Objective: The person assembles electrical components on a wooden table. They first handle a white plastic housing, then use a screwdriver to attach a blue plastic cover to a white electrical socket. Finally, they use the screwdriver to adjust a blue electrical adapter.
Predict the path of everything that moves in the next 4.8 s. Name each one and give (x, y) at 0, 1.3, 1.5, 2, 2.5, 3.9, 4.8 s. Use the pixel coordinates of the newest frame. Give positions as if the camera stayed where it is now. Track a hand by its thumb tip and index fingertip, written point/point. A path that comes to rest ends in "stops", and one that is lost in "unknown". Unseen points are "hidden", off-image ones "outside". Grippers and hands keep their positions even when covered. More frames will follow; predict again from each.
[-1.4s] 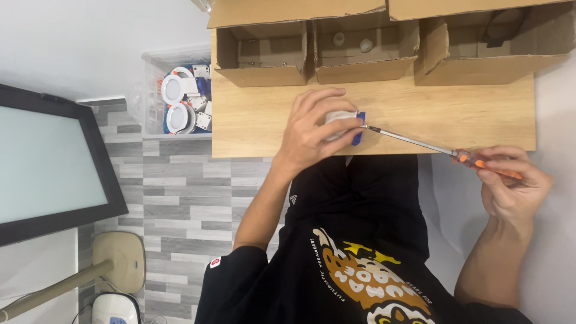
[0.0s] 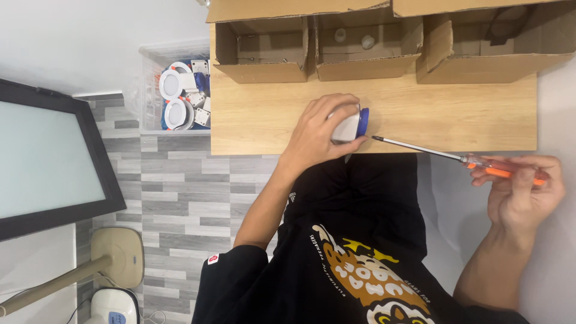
orange-handled screwdriver: (460, 158) (446, 156) stops
left hand: (367, 136)/(357, 112) (359, 135)/(368, 128) stops
right hand: (527, 165)/(516, 161) (504, 160)/(486, 161) (487, 158)/(478, 165) (468, 174)/(484, 164) (476, 163)/(481, 153) (479, 154)/(473, 155) (472, 169)/(487, 159)

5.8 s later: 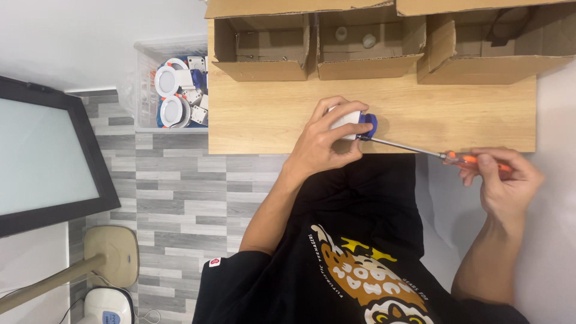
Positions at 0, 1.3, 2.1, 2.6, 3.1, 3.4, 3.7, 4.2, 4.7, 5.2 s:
orange-handled screwdriver: (441, 156) (454, 151) (473, 133) (464, 147) (448, 151) (444, 149) (441, 148) (438, 150) (436, 156) (438, 149)
left hand: (355, 136)/(369, 129) (367, 131)/(369, 127) (342, 101)/(329, 89) (367, 142)/(359, 116) (362, 136)/(360, 124) stops
right hand: (482, 155)/(475, 153) (490, 168)/(498, 167) (509, 159)/(523, 148) (522, 155)/(521, 150) (505, 159)/(504, 152) (498, 155)/(496, 150) (489, 148)/(486, 151) (468, 166)/(480, 159) (477, 149)/(469, 152) (467, 171)/(479, 145)

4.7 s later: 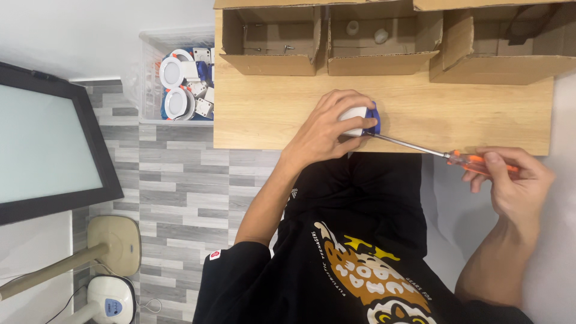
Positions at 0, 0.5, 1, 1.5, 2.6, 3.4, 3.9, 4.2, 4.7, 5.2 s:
orange-handled screwdriver: (445, 156) (449, 149) (450, 151) (449, 153) (454, 147) (463, 151) (470, 121) (461, 112) (447, 101) (438, 99)
blue socket with hinged lid and black back: (373, 120) (372, 119) (374, 119) (376, 119) (374, 119) (375, 115) (376, 122) (376, 122) (374, 125) (357, 114)
small metal screw: hidden hidden hidden (364, 134) (366, 133) (376, 128) (308, 40) hidden hidden hidden
left hand: (369, 135)/(375, 123) (369, 133)/(374, 123) (367, 134)/(374, 124) (365, 135)/(375, 126) (363, 134)/(373, 128) (375, 129)/(376, 127) (308, 49)/(303, 45) (328, 77)/(314, 75) (372, 146)/(388, 109) (376, 136)/(377, 99)
right hand: (489, 150)/(481, 153) (478, 173)/(492, 146) (478, 167)/(493, 155) (487, 148)/(484, 146) (482, 163)/(500, 152) (510, 160)/(508, 155) (513, 133)/(514, 130) (494, 119)/(502, 113) (468, 109)/(481, 100) (457, 111)/(464, 101)

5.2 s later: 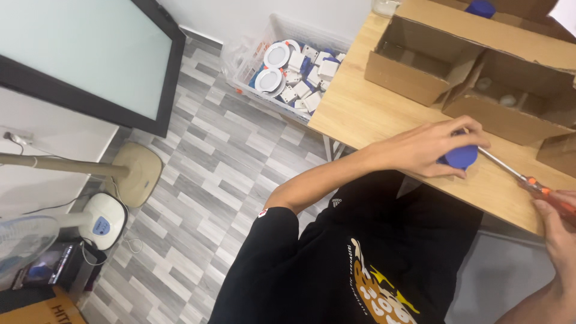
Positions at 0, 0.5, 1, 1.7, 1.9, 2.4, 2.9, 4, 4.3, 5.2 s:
orange-handled screwdriver: (525, 180) (525, 180) (561, 195) (561, 195) (561, 195) (531, 177) outside outside outside outside
white plastic socket housing: (455, 155) (448, 161) (475, 178) (457, 163) (452, 159) stops
blue socket with hinged lid and black back: (461, 153) (458, 157) (503, 185) outside outside outside outside outside outside outside
left hand: (465, 180)/(488, 148) (453, 189)/(475, 153) (500, 226)/(533, 189) outside outside outside outside outside outside outside
right hand: (538, 198)/(549, 193) (509, 186)/(524, 173) (522, 176)/(534, 169) outside outside (499, 173)/(510, 166) outside outside outside outside

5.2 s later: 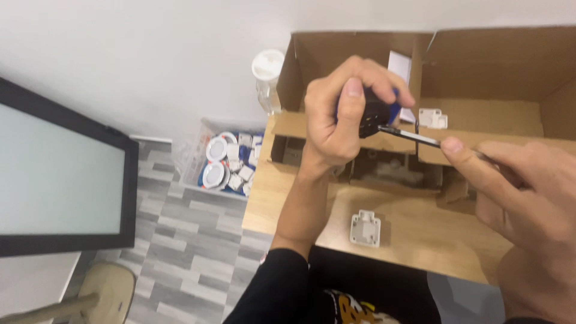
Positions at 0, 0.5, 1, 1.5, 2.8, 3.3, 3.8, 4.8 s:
orange-handled screwdriver: (486, 158) (512, 160) (488, 161) (545, 198) (519, 202) (509, 189) (566, 195) (561, 190)
blue socket with hinged lid and black back: (375, 110) (385, 117) (375, 113) (350, 118) (380, 130) (373, 125) (357, 99) (406, 107)
left hand: (357, 79)/(386, 99) (375, 83)/(400, 107) (363, 81)/(389, 101) (326, 91)/(356, 104) (355, 98)/(387, 116) (359, 97)/(385, 114) (333, 112)/(364, 69) (433, 134)/(433, 74)
right hand: (501, 149)/(451, 141) (507, 150)/(447, 143) (452, 131)/(426, 137) (511, 164)/(465, 155) (483, 165)/(431, 157) (476, 146)/(423, 155) (488, 149)/(506, 127) (475, 136)/(489, 125)

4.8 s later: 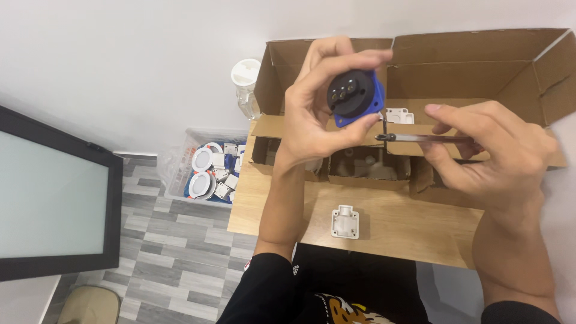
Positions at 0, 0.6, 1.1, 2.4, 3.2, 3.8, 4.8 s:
orange-handled screwdriver: (455, 140) (445, 146) (468, 163) (510, 142) (497, 139) (462, 181) (460, 178)
blue socket with hinged lid and black back: (356, 95) (397, 106) (415, 106) (413, 119) (399, 128) (397, 137) (399, 130)
left hand: (381, 117)/(372, 65) (401, 135)/(390, 94) (415, 142)/(420, 63) (387, 126)/(425, 79) (373, 132)/(420, 95) (368, 138)/(416, 96) (384, 148)/(420, 88)
right hand: (426, 122)/(435, 111) (412, 131)/(432, 101) (416, 141)/(442, 100) (516, 114)/(476, 104) (510, 104)/(453, 112) (404, 165)/(431, 138) (393, 153)/(432, 136)

